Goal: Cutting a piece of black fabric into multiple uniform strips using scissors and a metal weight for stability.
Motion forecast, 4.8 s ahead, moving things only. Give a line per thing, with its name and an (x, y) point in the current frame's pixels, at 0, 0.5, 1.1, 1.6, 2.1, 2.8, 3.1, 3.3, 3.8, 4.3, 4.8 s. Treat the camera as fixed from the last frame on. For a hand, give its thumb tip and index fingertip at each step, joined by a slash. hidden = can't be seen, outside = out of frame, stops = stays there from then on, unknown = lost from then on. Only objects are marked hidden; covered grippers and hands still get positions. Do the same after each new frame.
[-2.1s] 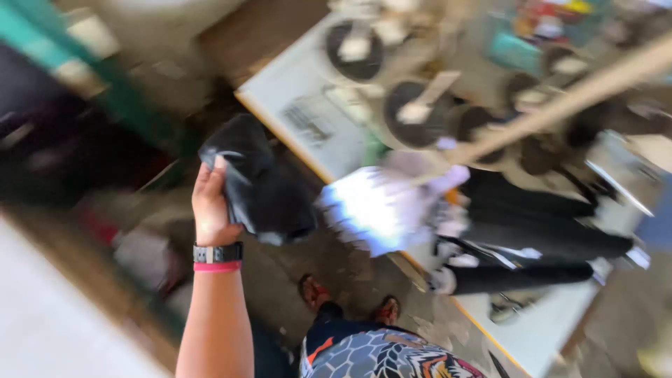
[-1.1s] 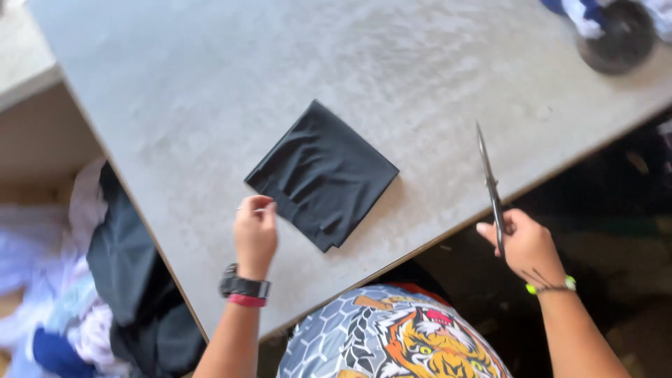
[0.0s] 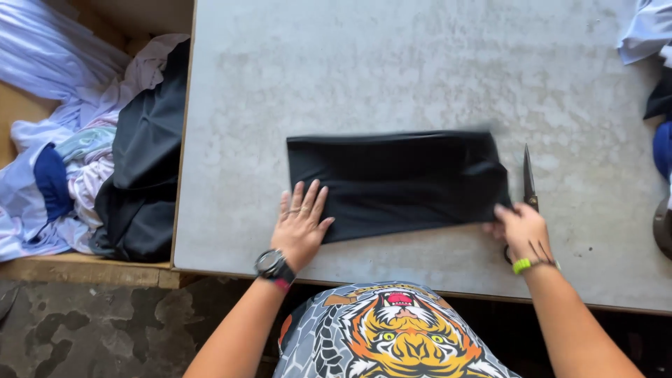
black fabric piece: (397, 184) (375, 203) (382, 201) (386, 204) (388, 200) (382, 182) outside (408, 4) (374, 230) (374, 244) (370, 269)
left hand: (332, 219)/(325, 189) (320, 173)/(312, 158) (285, 159)/(287, 154) (289, 162)/(285, 159) (288, 165)/(286, 163) (261, 133)/(263, 126) outside (250, 113)/(261, 116) (192, 192)/(192, 191) (312, 234)/(330, 234) (306, 233)/(303, 229)
right hand: (498, 204)/(504, 203) (438, 162)/(439, 157) (436, 156)/(439, 146) (448, 156)/(453, 149) (452, 145)/(454, 144) (490, 114)/(481, 113) unknown

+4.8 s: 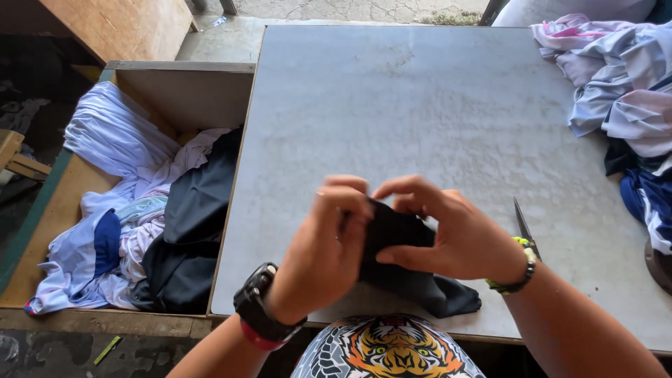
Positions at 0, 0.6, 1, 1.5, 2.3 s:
black fabric piece: (404, 262) (349, 255) (331, 255) (300, 276) (266, 241)
left hand: (365, 223)/(365, 217) (317, 196)/(333, 193) (301, 188)/(329, 195) (263, 218)/(292, 231) (230, 149)/(245, 164)
right hand: (384, 263)/(379, 199) (406, 301)/(414, 286) (401, 237)/(390, 236) (372, 243)/(344, 247) (322, 247)/(334, 239)

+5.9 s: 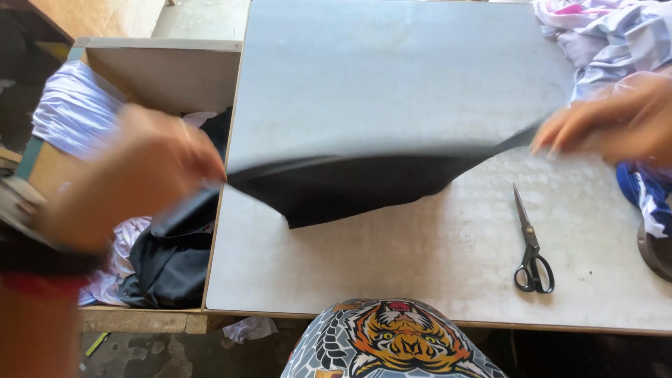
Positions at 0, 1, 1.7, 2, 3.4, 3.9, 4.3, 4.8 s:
black fabric piece: (368, 184) (343, 223) (337, 186) (300, 180) hidden (378, 114) (370, 135) (362, 158)
left hand: (199, 177)/(219, 190) (253, 289)/(257, 285) (161, 231)/(167, 223) (83, 175)/(79, 162) unknown
right hand: (536, 196)/(521, 188) (358, 184)/(356, 187) (422, 144)/(423, 140) (503, 121)/(508, 112) unknown

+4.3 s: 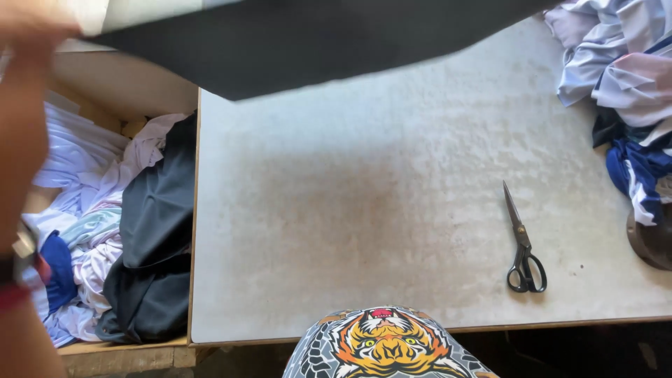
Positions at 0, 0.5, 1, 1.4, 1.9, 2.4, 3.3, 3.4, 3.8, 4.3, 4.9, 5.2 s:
black fabric piece: (359, 134) (353, 155) (358, 197) (358, 206) (357, 206) (357, 206) (350, 240) (355, 245) (359, 236) (360, 234) (355, 245) (360, 243)

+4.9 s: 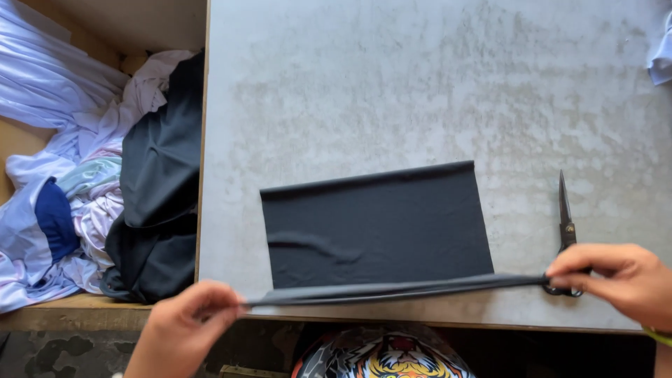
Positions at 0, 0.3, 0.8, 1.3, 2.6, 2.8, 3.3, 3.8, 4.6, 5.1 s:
black fabric piece: (376, 239) (380, 235) (377, 229) (376, 227) (375, 226) (375, 224) (394, 225) stops
left hand: (243, 309)/(238, 305) (261, 217)/(253, 215) (259, 196)/(253, 191) (261, 198)/(260, 193) (261, 187)/(260, 185) (259, 181)/(253, 174) (341, 221)/(319, 189) (350, 249)/(335, 211) (342, 239)/(322, 200) (340, 299)/(331, 260)
right hand: (557, 281)/(550, 276) (495, 191)/(494, 186) (462, 167)/(464, 158) (455, 158)/(457, 152) (448, 151)/(451, 149) (450, 154)/(462, 140) (428, 222)/(449, 190) (428, 247)/(463, 214) (434, 244)/(472, 219) (482, 260)/(524, 241)

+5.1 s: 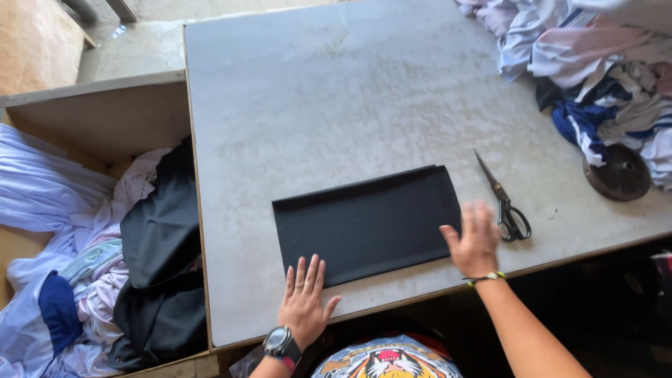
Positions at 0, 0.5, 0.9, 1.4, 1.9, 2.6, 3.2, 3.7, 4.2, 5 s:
black-handled tailor scissors: (501, 196) (498, 193) (500, 264) (371, 355) (312, 341) (308, 338) (311, 340) (304, 331) (304, 333) (314, 346)
left hand: (341, 298)/(323, 262) (317, 323)/(293, 293) (315, 312)/(301, 288) (285, 306)/(288, 296) (288, 299)/(288, 296) (282, 298)/(289, 294) (285, 299)/(289, 294) (284, 298)/(288, 295) (284, 299)/(291, 293) (292, 285)/(290, 292)
right hand: (444, 231)/(466, 204) (502, 230)/(508, 218) (478, 279)/(490, 288) outside outside outside outside outside outside outside

